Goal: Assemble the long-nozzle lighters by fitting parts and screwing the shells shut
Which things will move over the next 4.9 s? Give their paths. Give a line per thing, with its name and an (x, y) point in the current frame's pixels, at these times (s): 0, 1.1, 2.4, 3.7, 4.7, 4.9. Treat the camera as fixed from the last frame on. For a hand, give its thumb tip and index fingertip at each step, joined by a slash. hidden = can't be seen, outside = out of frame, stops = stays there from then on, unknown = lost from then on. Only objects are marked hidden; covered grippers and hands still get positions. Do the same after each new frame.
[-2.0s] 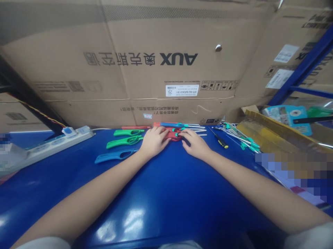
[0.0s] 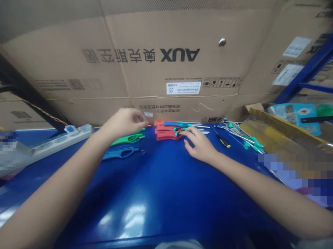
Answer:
blue lighter shell half: (119, 153) (115, 151) (184, 179) (184, 174) stops
metal nozzle with wires and teal tip: hidden hidden hidden (236, 131) (219, 126) (213, 135)
left hand: (144, 125)/(144, 124) (108, 154)/(109, 146) (169, 165)/(172, 153) (164, 171)/(174, 165) (173, 172)/(177, 152) (172, 168)/(174, 151)
right hand: (185, 141)/(178, 136) (188, 161)/(193, 163) (192, 169)/(198, 173) (238, 137)/(237, 135) (218, 125)/(226, 134) (212, 136)/(221, 141)

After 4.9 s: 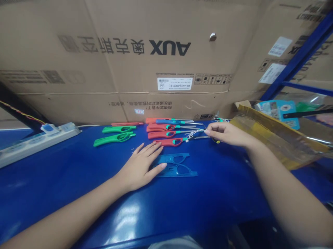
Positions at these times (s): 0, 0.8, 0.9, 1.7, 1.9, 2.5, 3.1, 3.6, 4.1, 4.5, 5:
red long-nozzle lighter: (173, 142) (173, 142) (173, 142) (173, 142) (173, 142) (173, 142) (174, 143) (174, 143) (170, 142) (164, 141) (164, 141)
metal nozzle with wires and teal tip: (205, 131) (202, 120) (202, 122) (193, 137) (195, 141) (189, 153) (195, 158) stops
metal nozzle with wires and teal tip: hidden hidden hidden (189, 129) (191, 129) (175, 103) (189, 127) (227, 123) (225, 126) hidden hidden
left hand: (164, 166)/(166, 148) (196, 136)/(193, 127) (196, 134)/(196, 130) (191, 131)/(195, 126) (189, 130)/(195, 126) (180, 107)/(179, 107) (193, 130)/(192, 133) (173, 142)/(174, 136) (158, 145)/(162, 142) (153, 143)/(158, 136) (156, 147)/(156, 137)
right hand: (204, 132)/(212, 137) (206, 123)/(206, 130) (204, 124)/(205, 131) (194, 138)/(196, 142) (195, 140)/(197, 142) (189, 155)/(192, 155) (192, 135)/(190, 131) (229, 128)/(229, 127) (189, 131)/(187, 127) (178, 126)/(178, 121) (183, 125)/(180, 125)

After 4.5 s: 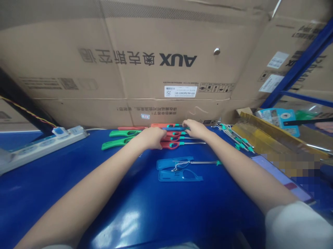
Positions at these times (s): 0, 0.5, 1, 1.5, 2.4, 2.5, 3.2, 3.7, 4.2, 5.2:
red long-nozzle lighter: (169, 138) (168, 138) (166, 131) (169, 130) stops
blue long-nozzle lighter: (177, 129) (176, 127) (170, 138) stops
left hand: (159, 148)/(163, 140) (161, 151)/(161, 142) (162, 138)/(158, 128) (160, 141)/(166, 130) (162, 142)/(164, 127) (160, 141)/(162, 126) (164, 128)/(152, 133) (164, 132)/(154, 133) (160, 139)/(155, 133) (168, 165)/(167, 160)
right hand: (182, 131)/(182, 126) (187, 130)/(185, 130) (181, 138)/(177, 136) (181, 139)/(178, 134) (181, 137)/(177, 135) (182, 137)/(178, 134) (181, 138)/(174, 131) (177, 137)/(173, 132) (172, 140)/(170, 130) (206, 139)/(206, 134)

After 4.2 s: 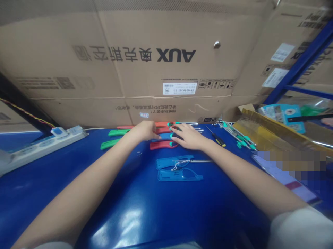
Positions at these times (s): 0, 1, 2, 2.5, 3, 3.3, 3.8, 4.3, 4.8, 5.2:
metal nozzle with wires and teal tip: (199, 161) (199, 161) (192, 158) (188, 165) (190, 167) (191, 168) (192, 169) (194, 172) (194, 171) (190, 173)
left hand: (159, 137)/(155, 132) (167, 164)/(167, 159) (161, 178)/(161, 171) (167, 173)/(168, 166) (167, 171)/(173, 164) (167, 170)/(174, 165) (167, 171)/(175, 166) (169, 173)/(175, 167) stops
right hand: (172, 138)/(170, 129) (207, 137)/(207, 132) (191, 163)/(195, 161) (189, 166)/(190, 166) (192, 168)/(192, 168) (193, 169)/(193, 170) (196, 168)/(195, 172) (197, 170)/(202, 175) (194, 175)/(194, 173) (187, 178)/(185, 177)

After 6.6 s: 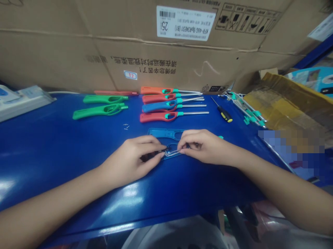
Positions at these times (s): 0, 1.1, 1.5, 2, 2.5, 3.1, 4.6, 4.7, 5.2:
left hand: (163, 154)/(170, 150) (163, 151)/(167, 149) (164, 151)/(167, 149) (163, 153)/(168, 153) (161, 154)/(167, 150) (160, 161)/(163, 154) (165, 162)/(169, 153) (164, 163)/(170, 152) (163, 161)/(174, 150)

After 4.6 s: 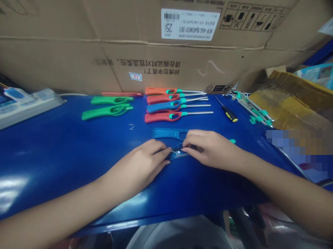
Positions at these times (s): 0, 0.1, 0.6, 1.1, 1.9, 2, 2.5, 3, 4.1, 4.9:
metal nozzle with wires and teal tip: (183, 151) (183, 151) (186, 150) (185, 152) (185, 152) (186, 154) (183, 155) (185, 155) (204, 145) (204, 145)
small teal plastic trigger: hidden hidden hidden hidden hidden hidden hidden hidden (251, 106) (229, 109)
left hand: (169, 161)/(174, 152) (169, 162)/(174, 152) (167, 160)/(178, 149) (164, 161)/(179, 156) (159, 164)/(176, 159) (160, 164)/(176, 158) (163, 165)/(176, 158) (165, 165)/(177, 158) (158, 158)/(176, 155) (160, 158)/(175, 154)
right hand: (184, 149)/(183, 150) (184, 149)/(184, 151) (186, 146)/(184, 148) (187, 154)/(189, 154) (190, 152)/(188, 154) (191, 155)/(188, 156) (185, 156)/(185, 156) (188, 158)/(184, 158) (248, 112)/(247, 111) (233, 113)/(229, 108)

